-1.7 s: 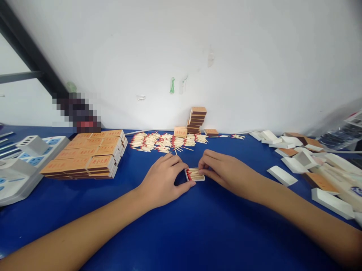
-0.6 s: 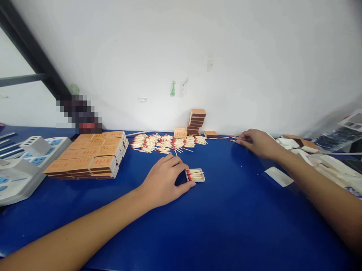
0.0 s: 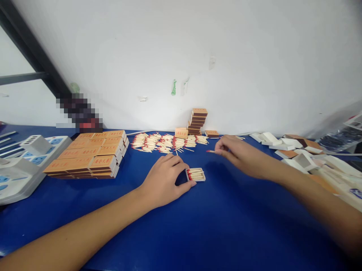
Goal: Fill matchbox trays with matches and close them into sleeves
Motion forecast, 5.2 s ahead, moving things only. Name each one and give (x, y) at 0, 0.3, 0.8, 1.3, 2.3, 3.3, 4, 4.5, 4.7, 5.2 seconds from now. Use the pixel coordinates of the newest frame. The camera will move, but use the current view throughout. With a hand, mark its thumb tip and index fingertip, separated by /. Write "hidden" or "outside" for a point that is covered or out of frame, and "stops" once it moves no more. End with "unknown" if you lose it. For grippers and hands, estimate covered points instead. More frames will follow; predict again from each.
red-tipped match: (212, 151) (196, 175) hidden hidden hidden hidden hidden hidden hidden hidden
red-tipped match: hidden hidden hidden (223, 139) (214, 143) (216, 147) (195, 174) hidden hidden hidden
right hand: (218, 149)/(219, 154) (202, 173)/(203, 179) (207, 155)/(208, 159) (226, 141)/(224, 140) (216, 141)/(218, 144) (218, 146)/(220, 150) (198, 173)/(200, 178) (200, 168)/(202, 172) (200, 169)/(200, 174) (199, 173)/(195, 177)

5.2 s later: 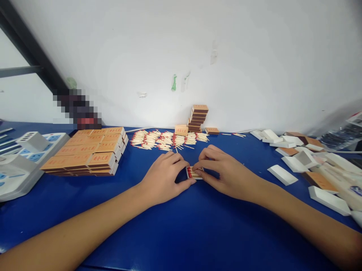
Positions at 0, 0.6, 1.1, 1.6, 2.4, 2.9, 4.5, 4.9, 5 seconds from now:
white matchbox tray: (195, 173) (197, 172) (196, 171) (194, 168) (189, 162) (191, 164) hidden hidden hidden
orange matchbox sleeve: (212, 131) (212, 131) (210, 129) (216, 132) (207, 164) (207, 163) (80, 132) stops
left hand: (195, 180)/(191, 169) (196, 180)/(192, 169) (196, 178)/(192, 168) (194, 175)/(189, 166) (189, 169)/(185, 162) (191, 173)/(190, 161) (85, 129)/(77, 129) (95, 130)/(79, 126) (97, 134)/(79, 126)
right hand: (199, 171)/(195, 174) (217, 139)/(210, 131) (212, 134)/(204, 130) (223, 138)/(210, 133) (210, 171)/(205, 161) (211, 168)/(205, 159) (214, 161)/(207, 162) stops

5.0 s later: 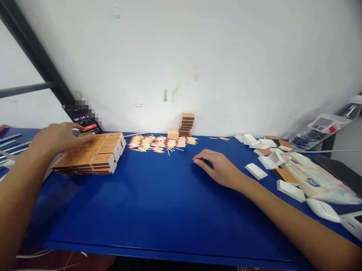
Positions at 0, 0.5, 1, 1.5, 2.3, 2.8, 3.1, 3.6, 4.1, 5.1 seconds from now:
orange matchbox sleeve: (173, 135) (173, 135) (173, 135) (173, 134) (172, 130) (174, 128) stops
white matchbox tray: (256, 171) (256, 171) (256, 171) (256, 171) (256, 171) (256, 171) (256, 171) (256, 171) (223, 160) (190, 172)
left hand: (100, 138)/(84, 132) (96, 135)/(81, 132) (123, 125)/(120, 123) (172, 138)/(174, 134) (171, 134)/(172, 128) (172, 130)/(173, 126) (173, 131)/(174, 127) (173, 129)/(172, 127) (180, 171)/(181, 165) (184, 180)/(186, 166)
right hand: (196, 160)/(193, 163) (196, 161)/(194, 165) (197, 161)/(195, 164) (205, 153)/(202, 157) (207, 151)/(204, 155) (208, 150)/(205, 154) (223, 138)/(221, 142) (238, 149)/(251, 155) (224, 166)/(227, 163) (223, 141)/(222, 145)

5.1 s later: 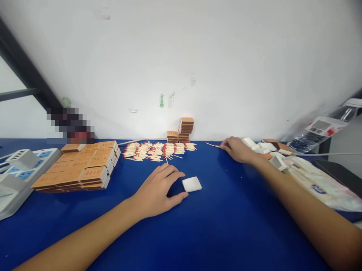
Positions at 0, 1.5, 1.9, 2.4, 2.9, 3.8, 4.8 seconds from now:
white matchbox tray: (192, 184) (180, 178) stops
small bunch of matches: (215, 145) (192, 169) (193, 169) hidden hidden hidden hidden
right hand: (223, 146)/(222, 151) (196, 169)/(200, 173) (199, 168)/(200, 172) (190, 179)/(191, 181) (199, 167)/(200, 170) (194, 169)/(195, 172) (200, 165)/(200, 166)

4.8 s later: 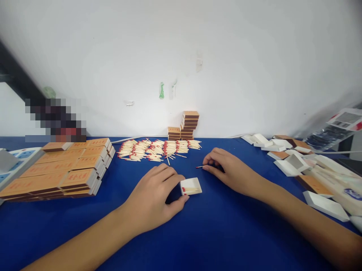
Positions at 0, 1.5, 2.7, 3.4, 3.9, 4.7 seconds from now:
white matchbox tray: (191, 187) (182, 180) (185, 181) (188, 185) (188, 184) (185, 180)
red-tipped match: (201, 166) (185, 180) hidden hidden hidden hidden
red-tipped match: hidden hidden hidden hidden (185, 153) (194, 165)
left hand: (186, 194)/(188, 183) (180, 186)/(179, 181) (182, 188)/(181, 180) (184, 192)/(184, 182) (184, 192)/(184, 181) (182, 188)/(182, 177)
right hand: (206, 165)/(206, 167) (189, 173)/(189, 177) (197, 163)/(199, 167) (192, 155)/(192, 156) (188, 153)/(190, 155) (202, 164)/(203, 167)

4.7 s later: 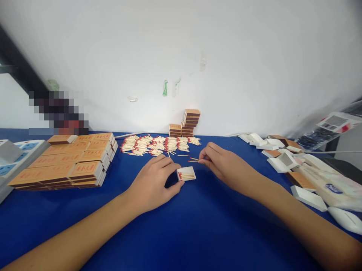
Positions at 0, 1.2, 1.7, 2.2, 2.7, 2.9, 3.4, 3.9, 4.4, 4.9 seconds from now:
white matchbox tray: (186, 174) (187, 176) (189, 177) (189, 178) (188, 175) (186, 173) (181, 167) (182, 170) (183, 170) (180, 168)
red-tipped match: hidden (186, 153) (186, 166) hidden hidden hidden hidden hidden hidden hidden
red-tipped match: hidden hidden hidden hidden (184, 151) (184, 151) (183, 163) hidden hidden hidden
left hand: (183, 181)/(183, 171) (184, 181)/(183, 172) (185, 183)/(185, 175) (185, 184)/(184, 175) (184, 181)/(183, 172) (182, 180)/(182, 170) (177, 172)/(176, 168) (179, 175)/(178, 169) (179, 176)/(179, 168) (178, 173)/(177, 167)
right hand: (202, 160)/(203, 162) (191, 154)/(193, 156) (191, 161)/(184, 164) (188, 152)/(189, 153) (189, 151)/(189, 153) (190, 151)/(189, 153) (189, 160)/(190, 164) (190, 152)/(186, 151) (188, 152)/(188, 153) (190, 156)/(190, 159)

